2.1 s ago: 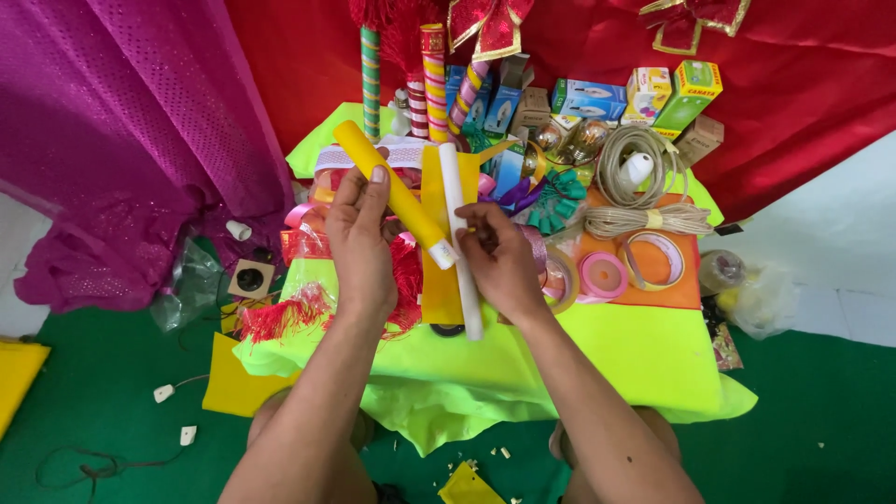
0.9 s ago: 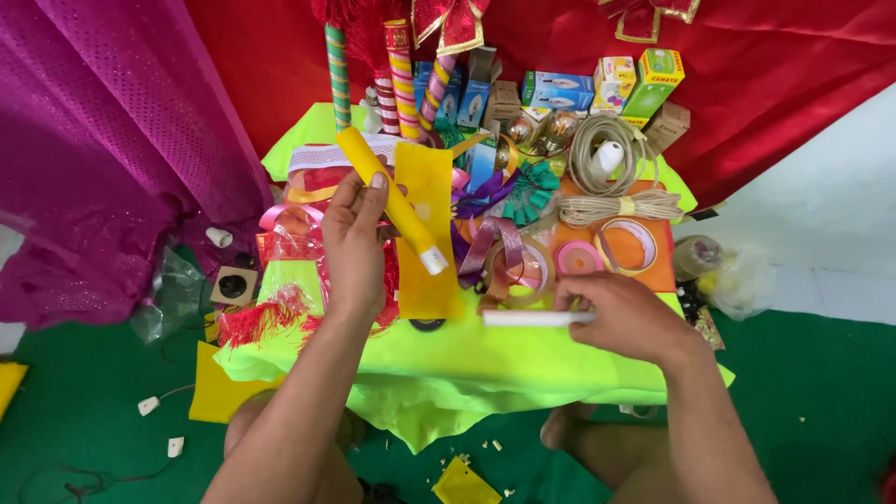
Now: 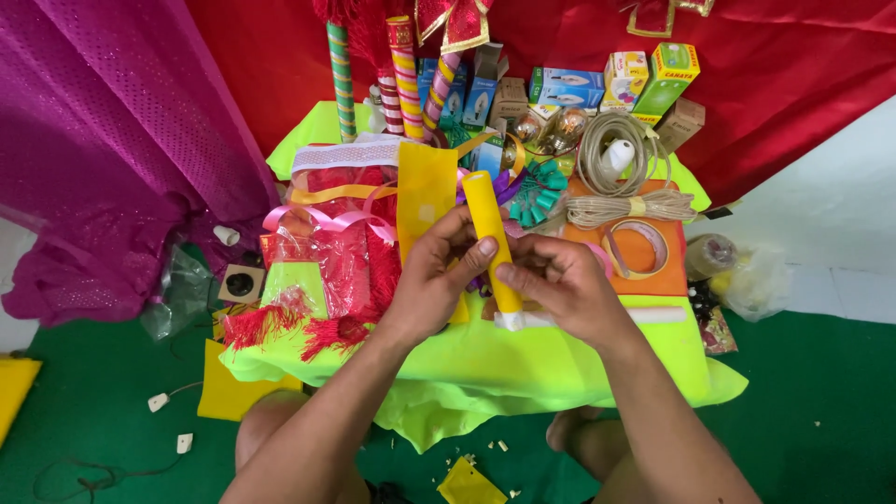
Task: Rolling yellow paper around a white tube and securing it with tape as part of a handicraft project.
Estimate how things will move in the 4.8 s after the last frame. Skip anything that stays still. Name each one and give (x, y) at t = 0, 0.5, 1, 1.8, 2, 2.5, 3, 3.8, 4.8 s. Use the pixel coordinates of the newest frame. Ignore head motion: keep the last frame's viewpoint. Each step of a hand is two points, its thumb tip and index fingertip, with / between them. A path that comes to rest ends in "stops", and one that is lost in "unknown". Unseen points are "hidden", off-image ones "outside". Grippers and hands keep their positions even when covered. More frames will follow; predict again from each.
tube wrapped in yellow paper: (494, 249) (496, 248) (490, 259) (488, 261) (487, 262) (456, 259) (466, 269) (459, 260) (456, 246)
left hand: (500, 242)/(509, 216) (492, 240)/(490, 226) (465, 224)/(449, 195) (452, 214)/(445, 204) (459, 223)/(471, 221) (446, 204)/(449, 188) (449, 213)/(472, 203) (438, 192)/(484, 214) (441, 194)/(476, 230)
right hand: (487, 281)/(484, 269) (486, 273)/(509, 262) (475, 288)/(499, 272) (482, 292)/(503, 274) (462, 289)/(487, 278) (460, 282)/(472, 276) (469, 291)/(484, 291) (465, 283)/(473, 274) (532, 230)/(544, 223)

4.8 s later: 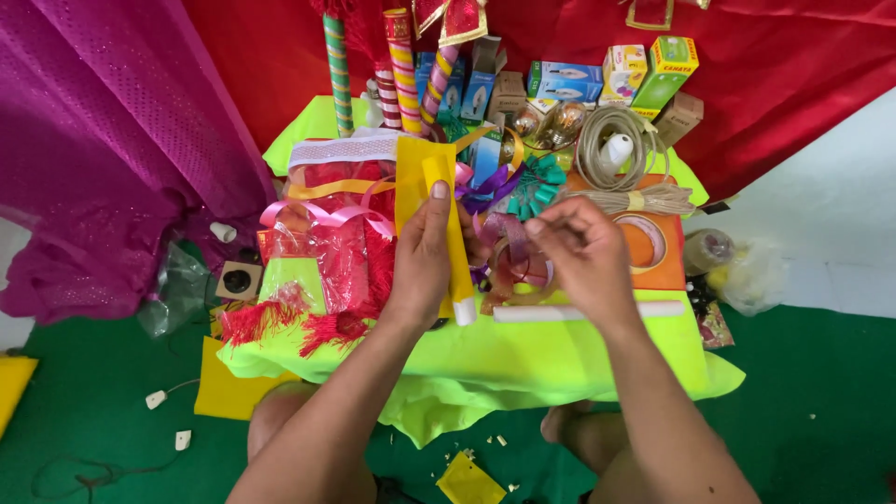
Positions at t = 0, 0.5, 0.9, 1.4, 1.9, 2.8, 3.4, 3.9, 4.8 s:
pale yellow tape roll: (637, 242) (628, 241) (628, 242) (629, 243) (633, 243) (623, 241) (557, 218) (508, 229) (504, 244)
thin metal cutter blade: hidden hidden hidden (598, 224) (607, 220) (604, 216) (601, 213) (542, 233) (538, 232)
left hand: (438, 188)/(474, 224) (428, 186)/(463, 205) (425, 188)/(459, 201) (436, 192)/(467, 215) (442, 189)/(473, 218) (447, 196)/(475, 224) (479, 207)/(490, 226) (509, 236)/(500, 230) (513, 241)/(508, 232)
right hand: (530, 224)/(542, 217) (609, 239)/(624, 231) (611, 245)/(616, 230) (603, 239)/(598, 228) (608, 236)/(612, 222) (607, 265)/(609, 237) (566, 239)/(587, 211) (507, 264)/(524, 237) (511, 253)/(517, 235)

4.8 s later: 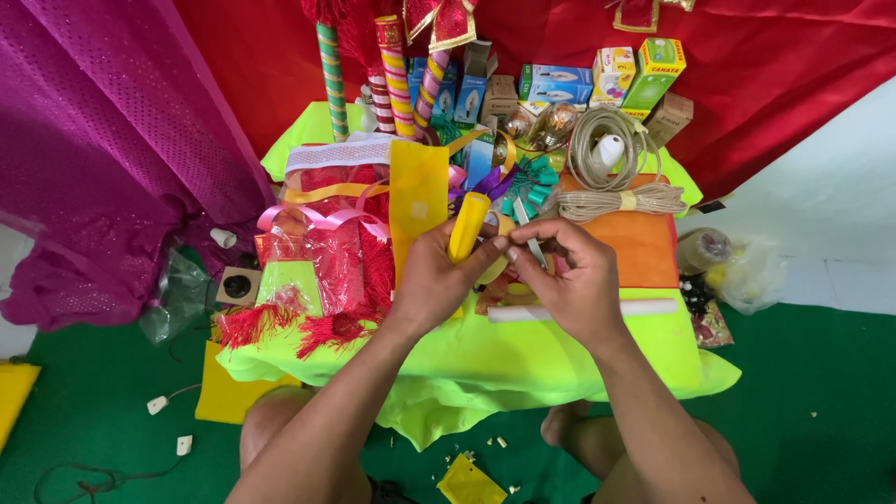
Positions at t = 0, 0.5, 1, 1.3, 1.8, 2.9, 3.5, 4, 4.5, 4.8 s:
tube wrapped in yellow paper: (456, 256) (462, 259) (465, 260) (464, 260) (464, 261) (468, 261) (465, 260) (466, 263) (478, 266) (480, 268)
pale yellow tape roll: (494, 244) (496, 242) (496, 242) (495, 242) (495, 243) (479, 238) stops
thin metal cutter blade: (529, 232) (530, 243) (530, 246) (531, 250) (531, 251) (527, 247) (529, 242) (535, 251) (537, 259) (537, 259)
left hand: (505, 242)/(500, 233) (506, 258)/(497, 245) (509, 257)/(497, 250) (508, 255)/(495, 251) (507, 256)/(498, 252) (506, 259)/(495, 255) (502, 259)/(492, 254) (507, 258)/(498, 251) (506, 274)/(501, 244) (507, 272)/(503, 243)
right hand: (503, 253)/(509, 235) (518, 255)/(515, 244) (514, 249)/(513, 241) (518, 253)/(515, 247) (519, 250)/(515, 245) (518, 256)/(511, 250) (523, 252)/(517, 248) (510, 249)/(509, 236) (511, 249)/(517, 255) (511, 252)/(522, 256)

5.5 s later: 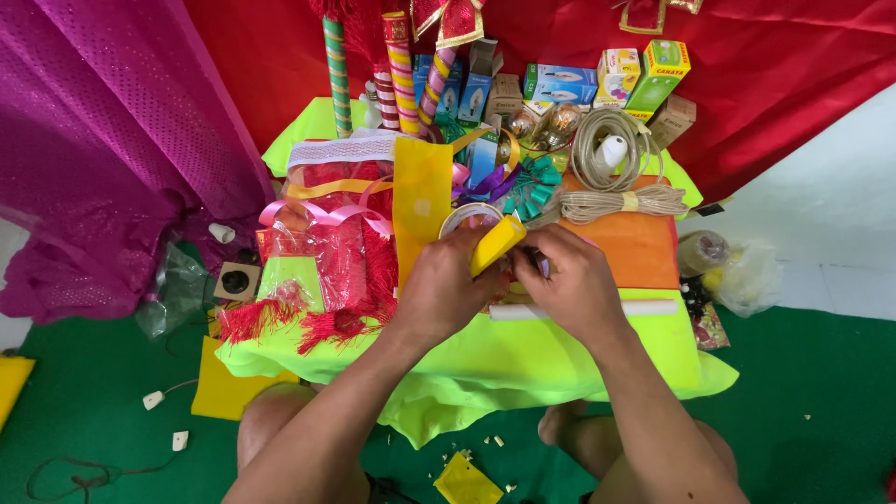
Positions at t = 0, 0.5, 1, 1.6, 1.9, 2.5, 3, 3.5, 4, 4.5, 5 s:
tube wrapped in yellow paper: (480, 260) (486, 266) (485, 261) (475, 263) (469, 267) (450, 255) (461, 254) (443, 241) (460, 254) (484, 261) (502, 274)
pale yellow tape roll: (473, 231) (481, 234) (482, 230) (488, 245) (489, 252) (511, 255) (518, 230) (514, 240) (509, 262) (523, 261) (523, 263)
thin metal cutter blade: (540, 259) (541, 251) (548, 245) (546, 242) (545, 247) (560, 211) (568, 217) (554, 224) (551, 232) (565, 218) (567, 231)
left hand: (502, 269)/(497, 237) (509, 279)/(507, 245) (510, 273)/(503, 236) (492, 289)/(501, 254) (490, 295)/(502, 263) (498, 275)/(503, 258) (511, 268)/(509, 250) (495, 223)/(497, 211) (516, 266)/(516, 252) (519, 274)/(513, 265) (531, 290)/(532, 271)
right hand: (511, 251)/(514, 251) (519, 253)/(528, 255) (532, 248)/(534, 247) (533, 250)/(534, 253) (524, 254)/(529, 254) (552, 221)/(549, 215) (531, 236)/(559, 216) (523, 252)/(544, 226) (525, 259)/(542, 230) (522, 254)/(550, 216) (530, 255)/(549, 236)

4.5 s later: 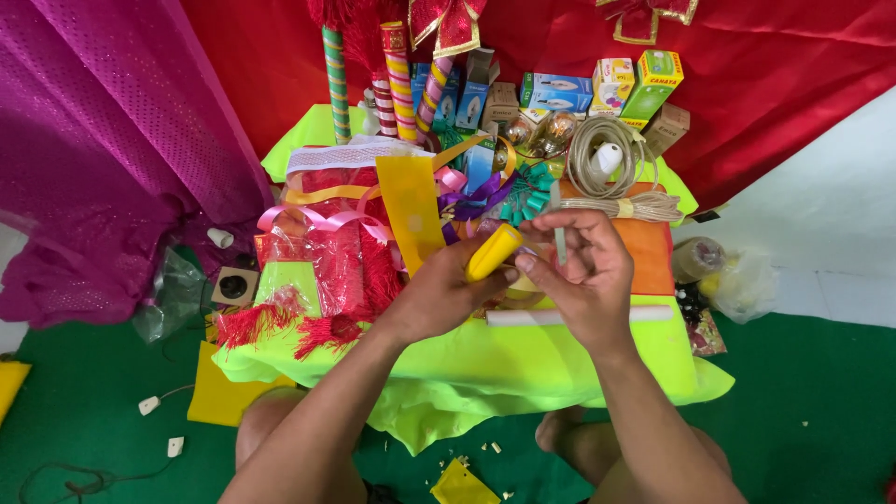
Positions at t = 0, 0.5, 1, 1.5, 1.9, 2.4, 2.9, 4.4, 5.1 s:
tube wrapped in yellow paper: (479, 266) (497, 279) (495, 280) (508, 278) (489, 275) (495, 290) (494, 284) (436, 253) (448, 249)
pale yellow tape roll: (518, 266) (517, 269) (520, 268) (510, 261) (513, 262) (531, 290) (505, 265) (484, 215) (492, 215)
thin metal cutter blade: (559, 224) (561, 237) (532, 242) (535, 229) (536, 236) (527, 253) (527, 235) (503, 238) (501, 253)
left hand: (514, 279)/(508, 271) (526, 295)/(527, 276) (508, 299)/(516, 266) (497, 297)/(511, 264) (502, 289)/(507, 254) (521, 310)/(521, 304) (501, 301)/(508, 273) (469, 213)/(470, 226) (487, 227)/(484, 220)
right hand: (516, 259)/(544, 222) (524, 260)/(543, 241) (518, 276)/(517, 243) (506, 286)/(521, 232) (520, 276)/(516, 235) (505, 294)/(510, 251) (514, 276)/(514, 245) (502, 271)/(516, 227) (499, 272)/(511, 239)

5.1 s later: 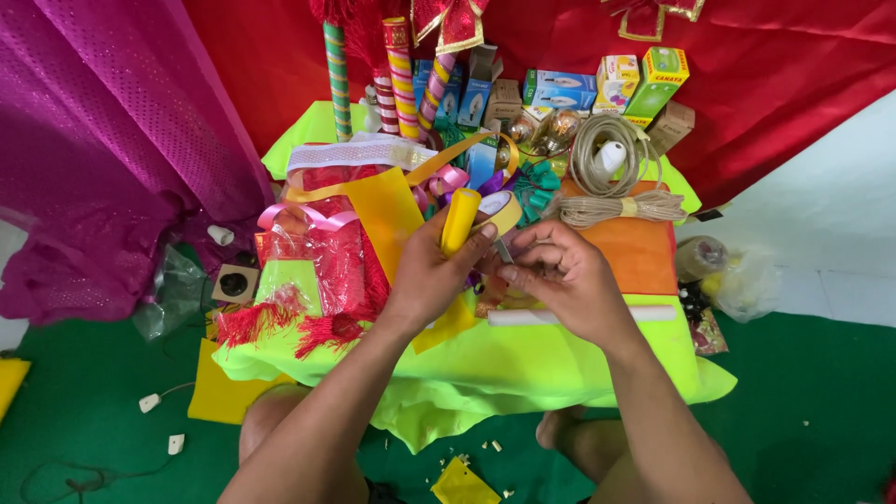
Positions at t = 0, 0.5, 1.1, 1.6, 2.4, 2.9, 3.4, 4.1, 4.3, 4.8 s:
tube wrapped in yellow paper: (451, 249) (451, 249) (445, 247) (452, 251) (459, 250) (454, 245) (403, 235) (423, 249) (436, 257) (435, 257)
pale yellow tape roll: (496, 216) (498, 217) (492, 211) (502, 219) (508, 209) (502, 198) (447, 187) (473, 206) (494, 225) (585, 219)
thin metal cutter blade: (504, 253) (501, 249) (496, 246) (504, 240) (501, 216) (501, 204) (554, 218) hidden hidden hidden
left hand: (490, 228)/(487, 220) (491, 231)/(492, 222) (484, 227)/(487, 213) (495, 235)/(493, 227) (502, 228)/(501, 220) (500, 217)/(498, 206) (433, 199)/(435, 192) (456, 213)/(462, 213) (476, 225)/(481, 227) (482, 227)/(490, 217)
right hand: (502, 273)/(514, 240) (499, 269)/(510, 238) (500, 268)/(502, 264) (503, 261)/(507, 259) (508, 239)/(509, 243) (509, 228)/(511, 233) (563, 237)/(563, 235) (574, 264)/(583, 255) (535, 248)/(545, 209) (585, 225)/(596, 207)

